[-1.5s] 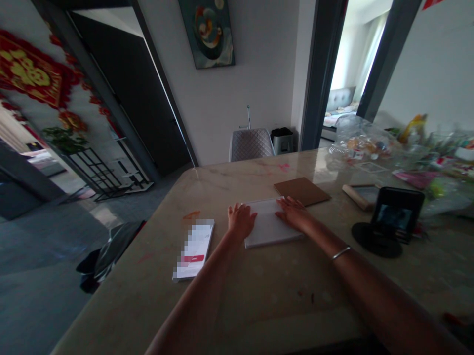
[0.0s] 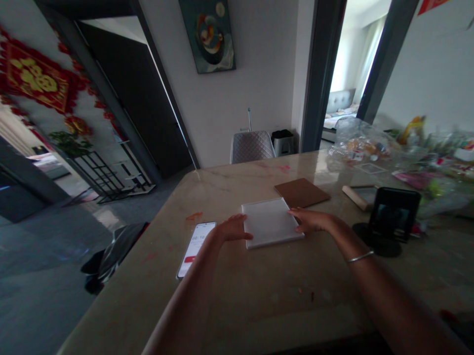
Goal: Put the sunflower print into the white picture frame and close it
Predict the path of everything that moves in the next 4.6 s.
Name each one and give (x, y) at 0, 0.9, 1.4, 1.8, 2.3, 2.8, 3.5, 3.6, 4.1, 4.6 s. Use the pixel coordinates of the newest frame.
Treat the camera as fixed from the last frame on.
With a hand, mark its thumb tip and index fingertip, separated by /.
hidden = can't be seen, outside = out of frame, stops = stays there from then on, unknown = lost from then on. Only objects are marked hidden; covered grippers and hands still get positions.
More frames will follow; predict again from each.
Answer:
brown backing board with stand: (302, 193) (302, 193) (302, 193) (302, 193) (302, 192) (299, 185) (295, 168) (284, 176) (265, 204) (268, 215)
left hand: (251, 238)/(248, 217) (246, 217)/(248, 211) (254, 218)/(249, 207) (245, 212)/(241, 206) (244, 213)/(242, 211) (244, 214)/(243, 211) (242, 212)/(243, 209) (240, 207)/(242, 206) (241, 207)/(242, 211) (247, 215)/(249, 216)
right hand: (296, 230)/(285, 214) (285, 214)/(282, 209) (278, 215)/(276, 205) (292, 207)/(300, 196) (297, 204)/(295, 203) (309, 191)/(303, 184) (315, 190)/(315, 179) (306, 194)/(303, 183) (293, 201)/(288, 201) (291, 210)/(293, 216)

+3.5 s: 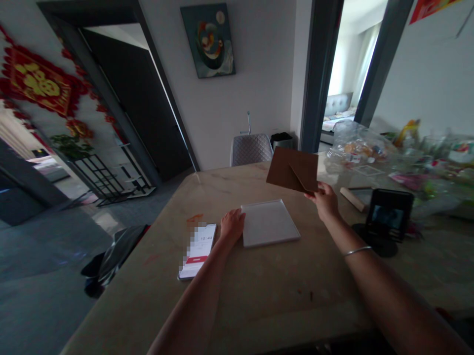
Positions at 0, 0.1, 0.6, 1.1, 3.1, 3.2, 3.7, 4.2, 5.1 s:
brown backing board with stand: (293, 171) (283, 179) (265, 206) (268, 217) (268, 221) stops
left hand: (242, 213)/(243, 211) (240, 209)/(242, 208) (241, 209)/(243, 212) (247, 216)/(249, 218) (244, 217)/(243, 211) (244, 217)/(242, 211) (246, 220)/(242, 211) (246, 232)/(244, 214) unknown
right hand: (313, 192)/(313, 181) (304, 196)/(301, 185) (292, 202)/(286, 202) (290, 211)/(292, 217) (286, 217)/(294, 222) (285, 218)/(294, 223) stops

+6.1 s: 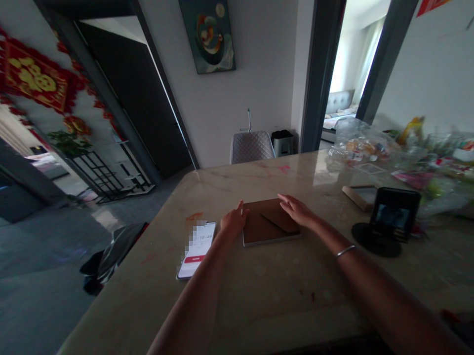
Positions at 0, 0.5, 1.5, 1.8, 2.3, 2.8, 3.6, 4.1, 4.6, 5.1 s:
left hand: (248, 211)/(241, 201) (248, 211)/(242, 204) (253, 242)/(246, 207) (253, 239)/(247, 207) (253, 238)/(251, 217) (253, 237)/(250, 216) (253, 236)/(250, 215) (263, 233)/(252, 212) (254, 227)/(249, 216) (243, 221)/(241, 210)
right hand: (282, 203)/(278, 196) (280, 205)/(279, 195) (295, 234)/(285, 205) (297, 234)/(284, 205) (296, 232)/(284, 204) (283, 211)/(279, 200) (284, 227)/(275, 212) (276, 230)/(270, 210) (282, 216)/(276, 210) (285, 219)/(277, 209)

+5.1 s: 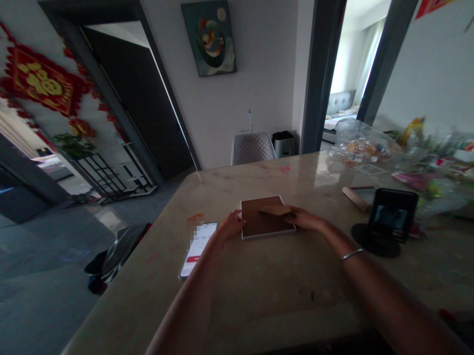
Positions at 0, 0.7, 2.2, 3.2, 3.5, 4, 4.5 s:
white picture frame: (267, 217) (267, 218) (267, 221) (258, 206) (259, 203) (275, 212) (270, 220)
brown backing board with stand: (267, 216) (267, 217) (267, 220) (259, 204) (262, 204) hidden hidden
sunflower print: hidden hidden hidden hidden hidden (275, 211) (270, 219)
right hand: (285, 219)/(277, 210) (292, 218)/(279, 220) (296, 202)/(291, 188) (277, 211)/(274, 208) (270, 213)/(262, 213) (297, 191)/(282, 203) (286, 208)/(291, 217)

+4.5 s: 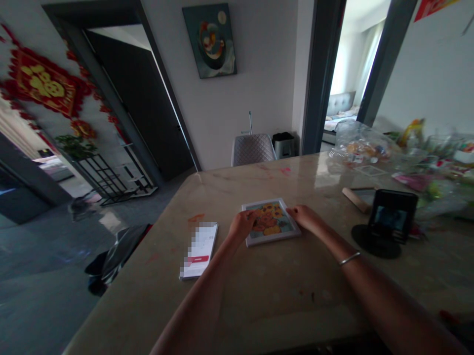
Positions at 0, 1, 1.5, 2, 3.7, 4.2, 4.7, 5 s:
white picture frame: (270, 221) (270, 222) (270, 222) (268, 221) (267, 215) (272, 223) (265, 232) (266, 237)
brown backing board with stand: hidden hidden hidden hidden (267, 214) (272, 222) (265, 231) (266, 236)
left hand: (255, 213)/(257, 214) (242, 195)/(246, 219) (246, 201)/(249, 224) unknown
right hand: (286, 209)/(292, 218) (289, 191)/(293, 215) (288, 194)/(294, 217) (284, 206)/(287, 213) (264, 233)/(252, 222) (270, 222)/(264, 213) (266, 228)/(264, 222) (266, 233)/(264, 225)

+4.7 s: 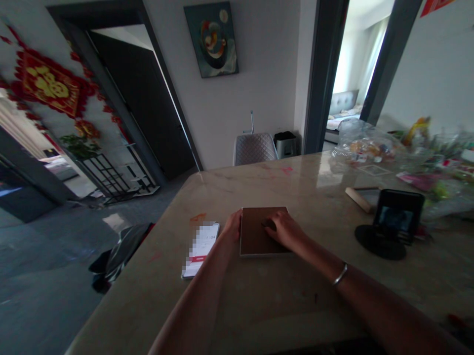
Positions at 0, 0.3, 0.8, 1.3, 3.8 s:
right hand: (268, 228)/(267, 222) (268, 233)/(267, 225) (272, 229)/(270, 221) (274, 227)/(273, 222) (288, 204)/(285, 199)

